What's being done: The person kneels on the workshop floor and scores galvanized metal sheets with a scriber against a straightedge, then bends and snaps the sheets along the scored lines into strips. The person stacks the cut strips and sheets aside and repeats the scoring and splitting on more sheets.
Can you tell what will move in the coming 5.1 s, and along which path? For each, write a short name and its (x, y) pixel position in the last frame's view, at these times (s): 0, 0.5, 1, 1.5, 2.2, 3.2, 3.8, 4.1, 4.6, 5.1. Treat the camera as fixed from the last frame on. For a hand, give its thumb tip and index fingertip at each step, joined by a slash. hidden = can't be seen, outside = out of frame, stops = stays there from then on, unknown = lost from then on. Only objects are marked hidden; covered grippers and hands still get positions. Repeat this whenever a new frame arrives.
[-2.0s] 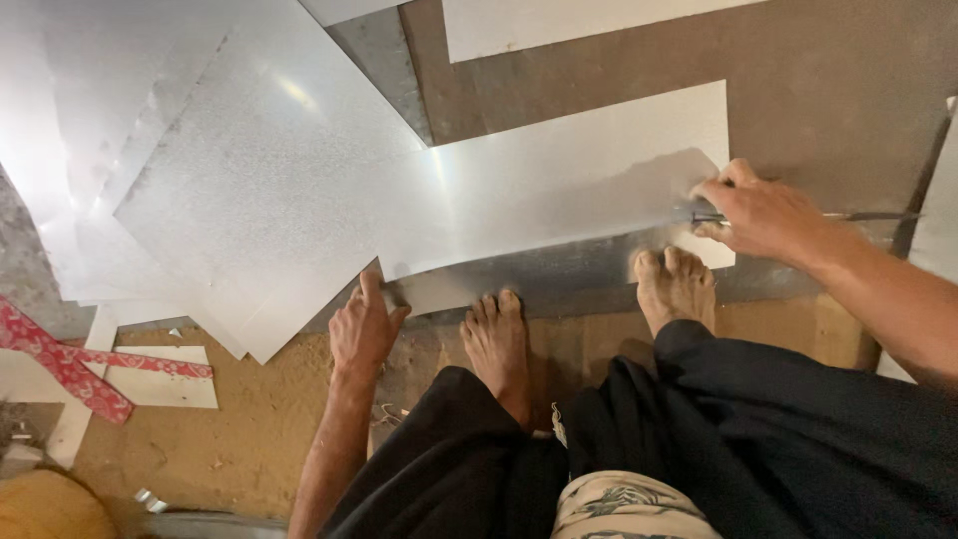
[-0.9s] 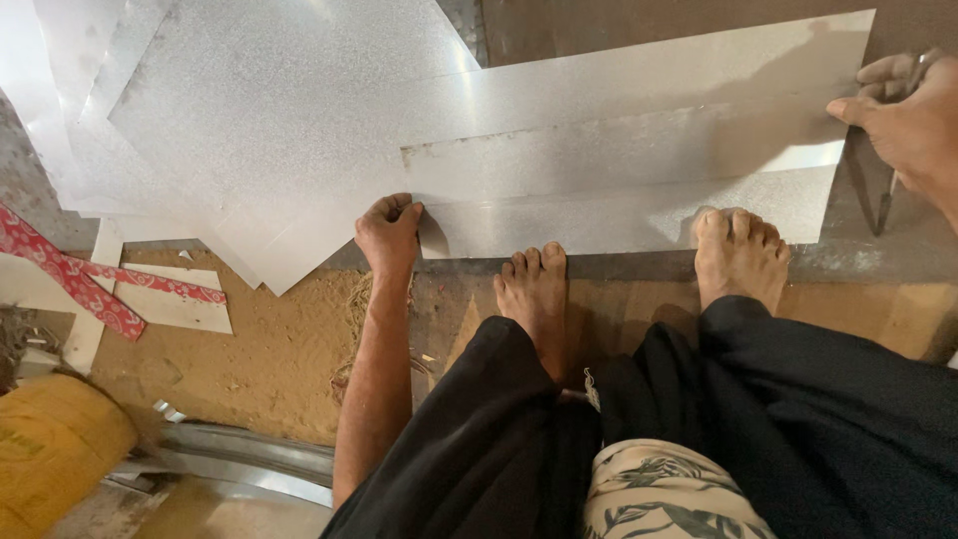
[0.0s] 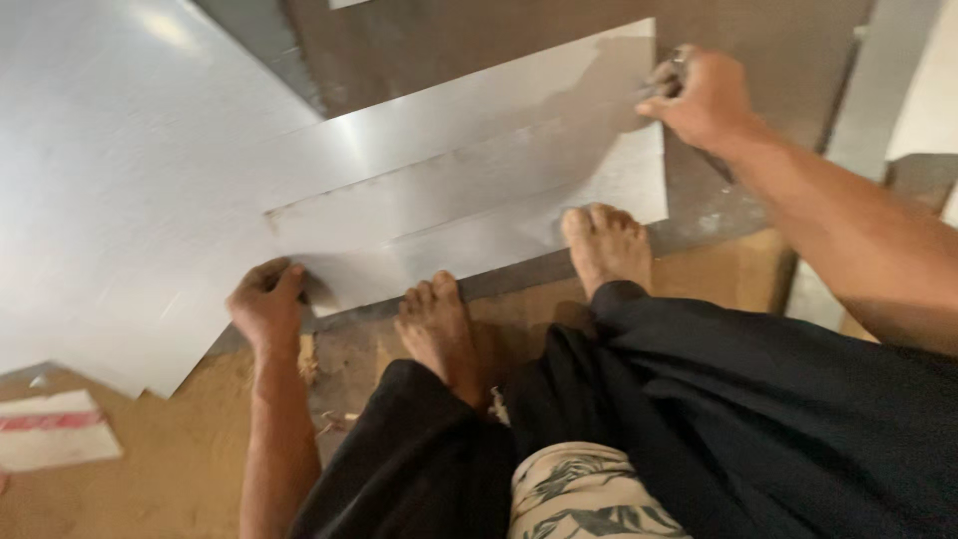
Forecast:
steel scriber: (696, 120) (673, 83) (692, 115) (663, 77) (458, 47) (862, 81) (685, 110) (687, 110) (713, 138) (637, 177)
narrow metal straightedge strip: (464, 195) (451, 206) (463, 196) (462, 189) (463, 162) (457, 179) (448, 180) (459, 159) (383, 121) (469, 142)
rectangular galvanized sheet: (472, 177) (472, 177) (472, 177) (472, 177) (472, 177) (472, 177) (463, 162) (462, 172) (329, 163) hidden
left hand: (296, 267)/(289, 263) (293, 275)/(282, 271) (292, 272)/(282, 268) (296, 248)/(310, 225) (389, 222)/(409, 164) (383, 225)/(411, 178) (314, 281)/(274, 271) (312, 257)/(310, 258) (451, 268)/(413, 268) (492, 207)/(456, 156)
right hand: (641, 109)/(660, 87) (635, 106)/(656, 88) (639, 111)/(661, 87) (637, 109)/(661, 91) (441, 32)/(445, 56) (831, 99)/(818, 106) (610, 131)/(601, 92) (617, 142)/(617, 110) (643, 152)/(651, 99) (631, 221)/(612, 193)

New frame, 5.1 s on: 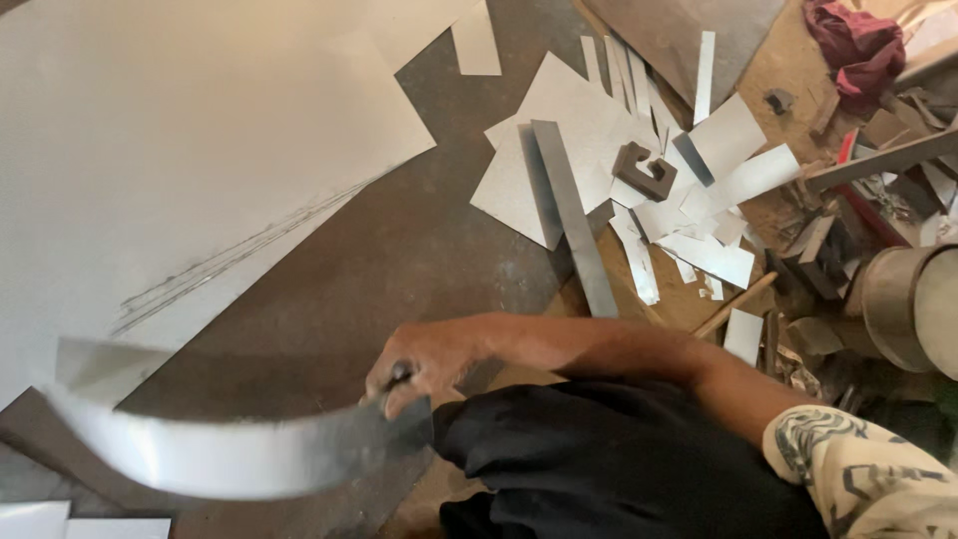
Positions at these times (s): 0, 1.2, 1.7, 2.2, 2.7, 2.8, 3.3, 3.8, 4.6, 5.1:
steel scriber: (392, 380) hidden (489, 310) (503, 263) (542, 277) (540, 277) (540, 230) (435, 284) (435, 304) (430, 294)
narrow metal straightedge strip: (239, 457) hidden (297, 311) (335, 229) (427, 158) (422, 158) (448, 131) (276, 385) (296, 444) (298, 458)
rectangular galvanized sheet: (239, 180) (239, 180) (239, 180) (239, 180) (255, 154) (271, 151) (245, 189) (201, 427) (207, 438) (203, 445)
left hand: (310, 474)/(253, 461) outside (366, 527)/(341, 509) outside (195, 261)/(88, 286) (213, 265)/(107, 283) (125, 343)/(133, 344) outside outside outside

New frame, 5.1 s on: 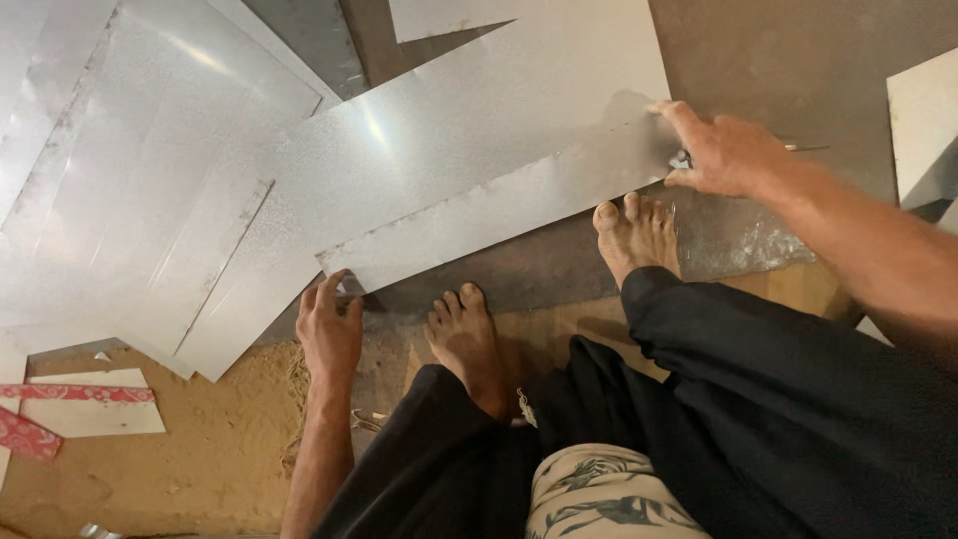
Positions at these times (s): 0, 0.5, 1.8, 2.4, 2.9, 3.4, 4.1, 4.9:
steel scriber: (741, 154) (701, 135) (720, 122) (726, 189) (698, 156) (686, 166) (742, 212) (561, 181)
narrow metal straightedge strip: (501, 210) (501, 196) (471, 161) (498, 201) (498, 205) (494, 210) (500, 248) (504, 247)
rectangular galvanized sheet: (479, 142) (479, 142) (479, 142) (479, 142) (479, 142) (472, 143) (482, 188) (487, 191)
left hand: (356, 301)/(340, 275) (342, 293)/(332, 280) (317, 261)/(301, 255) (347, 275)/(333, 277) (355, 291)/(323, 271) (355, 298)/(344, 277) (364, 325)/(353, 307) (420, 316)/(423, 267)
right hand: (666, 181)/(660, 106) (668, 172)/(660, 104) (675, 147)/(662, 111) (670, 148)/(683, 148) (660, 165)/(685, 95) (670, 190)/(665, 111) (682, 227)/(661, 162) (526, 193)/(560, 196)

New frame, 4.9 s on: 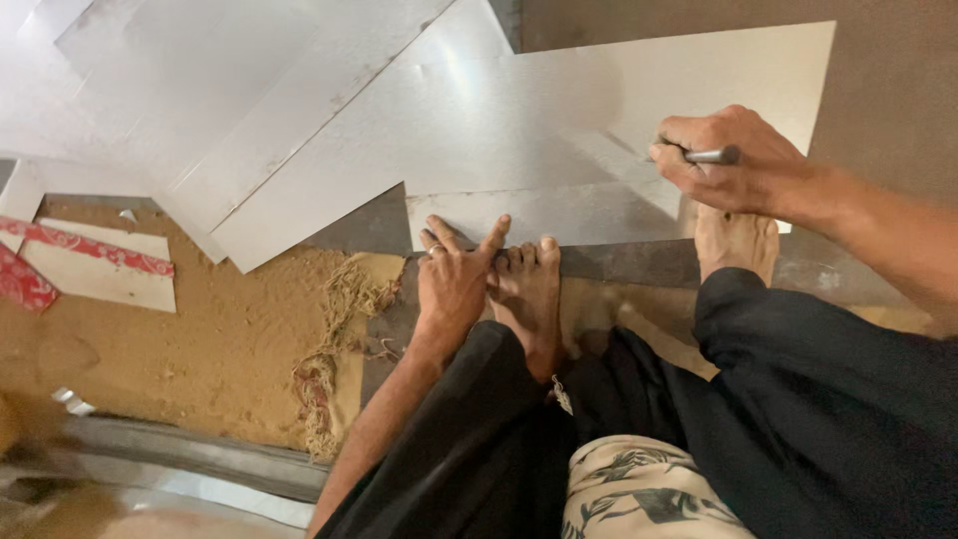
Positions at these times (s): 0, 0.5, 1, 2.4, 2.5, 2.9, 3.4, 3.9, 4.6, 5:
steel scriber: (692, 156) (461, 184) (880, 195) (821, 107) (817, 107) (809, 107) (791, 105) (786, 108) (791, 107) (806, 8)
narrow metal straightedge strip: (591, 213) (608, 224) (583, 213) (601, 156) (602, 155) (594, 157) (569, 162) (565, 166) (564, 171) (592, 156)
left hand: (479, 262)/(502, 211) (492, 263)/(503, 212) (469, 252)/(502, 209) (402, 197)/(388, 185) (402, 199)/(389, 188) (400, 201)/(389, 188) (387, 201)/(374, 189) (384, 204)/(374, 192) (387, 202)/(374, 188) (455, 204)/(491, 155)
right hand: (651, 158)/(681, 172) (444, 185)/(446, 198) (860, 190)/(836, 194) (790, 119)/(819, 111) (791, 124)/(813, 116) (784, 125)/(813, 109) (766, 125)/(799, 99) (764, 128)/(797, 109) (765, 131)/(802, 110) (791, 22)/(839, 70)

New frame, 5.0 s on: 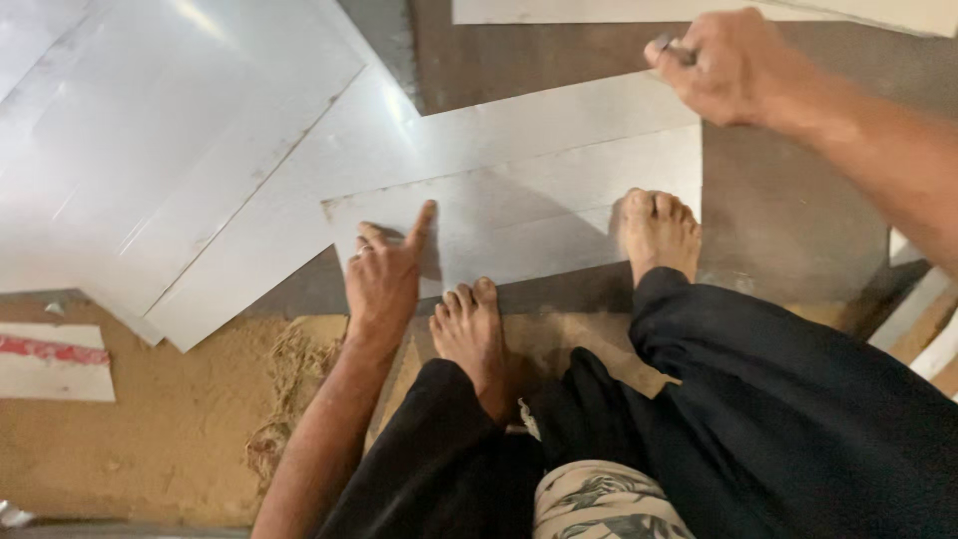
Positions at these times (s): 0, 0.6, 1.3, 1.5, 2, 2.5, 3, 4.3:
steel scriber: (674, 51) (367, 176) (828, 130) (854, 141) (902, 107) outside (890, 170) (748, 173)
narrow metal straightedge strip: (516, 195) (527, 199) (497, 205) (474, 209) (411, 207) (151, 19) hidden (542, 189)
rectangular galvanized sheet: (516, 187) (516, 187) (516, 187) (495, 197) (427, 178) (199, 33) (133, 138) (133, 138)
rectangular galvanized sheet: hidden hidden outside outside outside outside outside (549, 127)
left hand: (392, 255)/(421, 205) (418, 233)/(440, 195) (395, 241)/(385, 199) (358, 243)/(300, 238) (436, 266)/(408, 251) (453, 293)/(451, 295) (471, 314)/(462, 298) (367, 235)/(336, 227)
right hand: (663, 64)/(713, 100) (342, 171)/(360, 188) (824, 127)/(794, 129) (847, 103)/(816, 75) (943, 41)/(953, 27) outside (900, 76)/(879, 78) (715, 214)/(730, 129)

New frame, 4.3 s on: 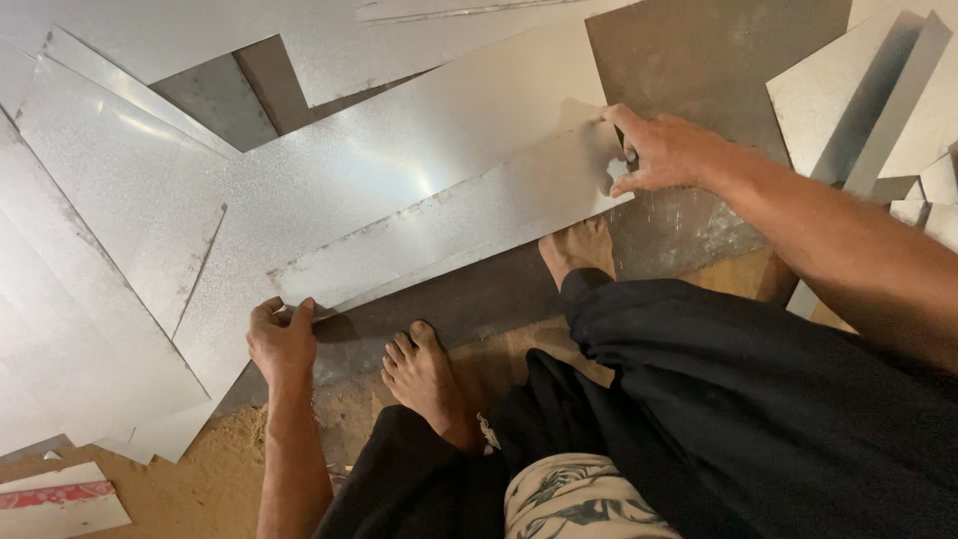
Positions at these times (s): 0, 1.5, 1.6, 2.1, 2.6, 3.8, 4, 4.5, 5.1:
steel scriber: (629, 153) (688, 189) (690, 188) (492, 173) (361, 237) (644, 139) (681, 167) (618, 95) (620, 99)
narrow metal straightedge strip: (449, 222) (465, 258) (468, 257) (480, 250) (488, 238) (475, 259) (474, 255) (462, 193) (463, 198)
rectangular galvanized sheet: (427, 172) (443, 199) stops
left hand: (308, 307)/(281, 307) (334, 353)/(319, 347) (336, 354)/(319, 344) (358, 339)/(350, 302) (418, 307)/(413, 268) (360, 334)/(328, 301) (339, 318)/(316, 307) (302, 294)/(291, 293) (301, 298)/(290, 293)
right hand: (612, 198)/(601, 117) (634, 214)/(614, 160) (634, 217)/(618, 165) (463, 165)/(484, 185) (337, 252)/(354, 253) (628, 153)/(619, 131) (621, 192)/(630, 179) (599, 113)/(614, 95) (603, 118)/(626, 95)

